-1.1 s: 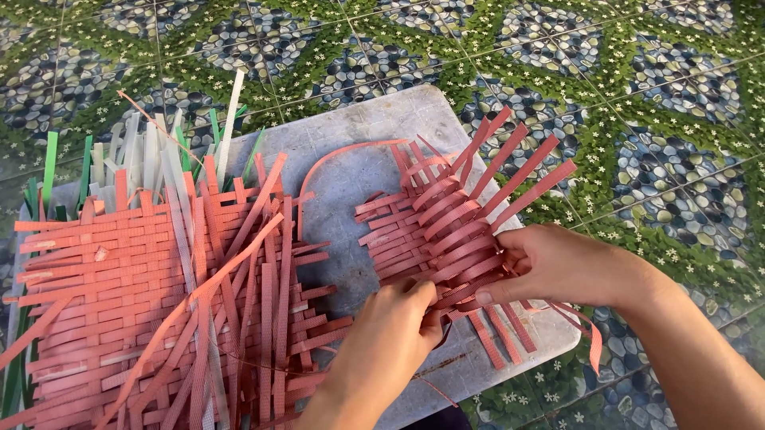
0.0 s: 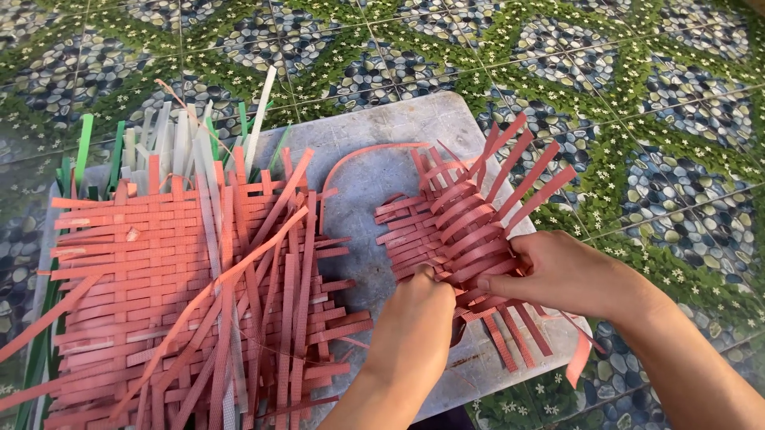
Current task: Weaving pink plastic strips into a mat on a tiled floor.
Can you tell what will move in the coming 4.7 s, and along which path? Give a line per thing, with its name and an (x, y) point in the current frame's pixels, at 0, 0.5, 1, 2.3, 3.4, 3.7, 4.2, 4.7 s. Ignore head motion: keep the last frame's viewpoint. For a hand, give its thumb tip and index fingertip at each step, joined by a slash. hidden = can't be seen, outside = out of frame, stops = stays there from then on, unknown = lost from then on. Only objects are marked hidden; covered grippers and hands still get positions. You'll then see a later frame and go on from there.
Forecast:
left hand: (416, 319)/(437, 321) (432, 310)/(449, 305) (454, 309)/(450, 302) (438, 322)/(448, 299) (437, 329)/(449, 301) (443, 320)/(447, 301) (443, 317)/(448, 302) (433, 314)/(442, 313)
right hand: (485, 284)/(513, 290) (483, 284)/(505, 292) (477, 288)/(496, 293) (482, 295)/(490, 296) (479, 299)/(485, 297) (479, 298)/(487, 296) (481, 297)/(488, 297) (477, 298)/(482, 290)

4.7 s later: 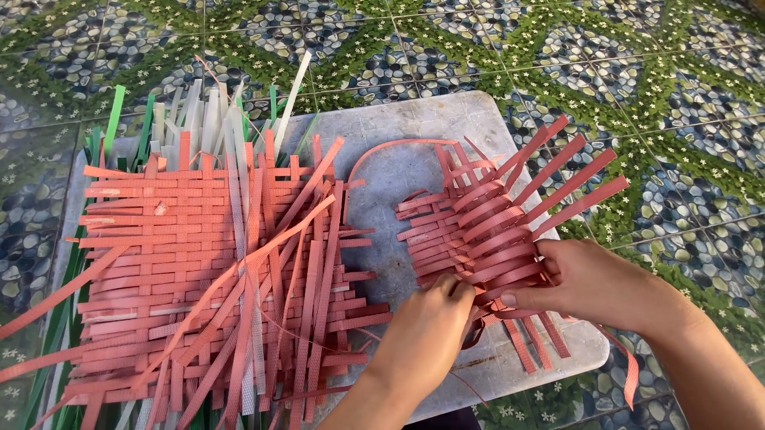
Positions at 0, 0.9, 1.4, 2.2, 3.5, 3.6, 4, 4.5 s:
left hand: (454, 308)/(463, 308) (447, 315)/(467, 308) (451, 308)/(471, 303) (453, 309)/(464, 305) (456, 300)/(461, 311) (464, 296)/(470, 300) (474, 314)/(465, 305) (477, 318)/(466, 304)
right hand: (502, 295)/(506, 288) (500, 292)/(505, 289) (621, 224)/(596, 214) (512, 334)/(499, 331) (518, 336)/(503, 344) (520, 335)/(502, 344) (513, 330)/(506, 331) (509, 321)/(519, 340)

